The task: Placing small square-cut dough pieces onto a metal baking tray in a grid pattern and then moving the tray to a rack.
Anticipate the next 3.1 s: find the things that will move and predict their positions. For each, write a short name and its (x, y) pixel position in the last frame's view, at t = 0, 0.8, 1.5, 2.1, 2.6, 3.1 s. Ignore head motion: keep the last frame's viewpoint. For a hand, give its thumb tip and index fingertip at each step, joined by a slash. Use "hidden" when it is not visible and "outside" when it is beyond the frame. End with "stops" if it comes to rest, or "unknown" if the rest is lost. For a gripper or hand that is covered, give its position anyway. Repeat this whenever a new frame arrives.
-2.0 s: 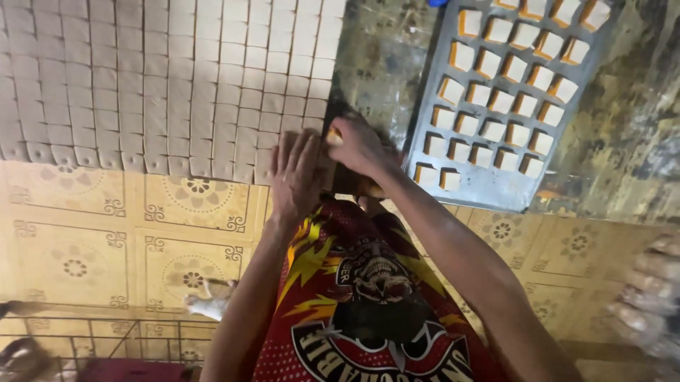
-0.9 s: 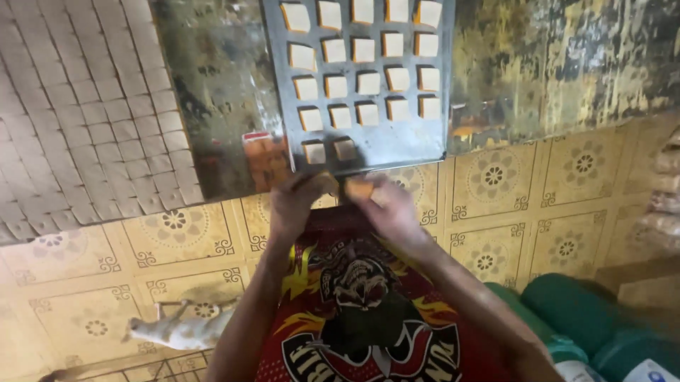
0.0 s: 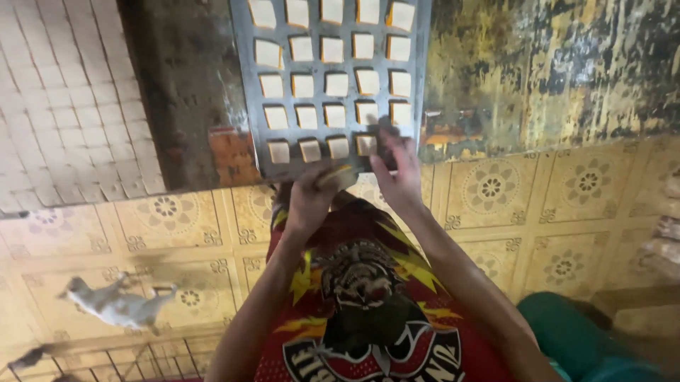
metal baking tray filled with dough squares: (333, 66) (329, 53) (332, 52) (207, 67) (49, 337) (140, 364)
square dough piece: (340, 177) (213, 132) (187, 142) stops
left hand: (344, 186)/(346, 164) (210, 135)/(199, 125) (239, 140)/(241, 141) (181, 234)/(205, 209) outside outside
right hand: (369, 160)/(374, 139) (408, 161)/(416, 146) (399, 154)/(402, 149) unknown

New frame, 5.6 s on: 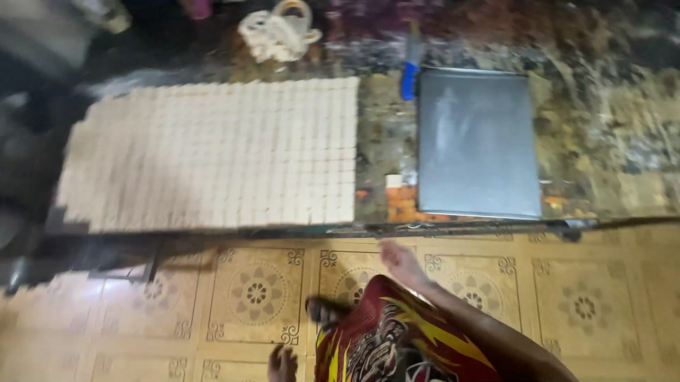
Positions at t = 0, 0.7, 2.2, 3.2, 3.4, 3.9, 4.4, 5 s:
bare metal baking tray: (478, 143) (478, 143) (448, 138) stops
square dough piece: hidden hidden hidden (346, 88) (350, 100) (410, 106) (424, 76) (424, 71)
square dough piece: hidden hidden hidden hidden hidden (398, 107) (411, 90) (442, 67)
square dough piece: hidden hidden hidden hidden hidden (387, 109) (402, 96) (423, 86)
left hand: (291, 333)/(289, 330) (386, 139)/(385, 144) (399, 113)/(391, 93) (340, 89)/(338, 90) (337, 94)/(337, 91) (391, 105)/(389, 98) (407, 88)/(400, 87) (423, 87)/(419, 84)
right hand: (380, 255)/(376, 247) (390, 175)/(395, 164) (487, 100)/(495, 85) (345, 93)/(341, 89) (351, 100)/(346, 97) (411, 104)/(411, 98) (425, 75)/(428, 67) (442, 70)/(446, 61)

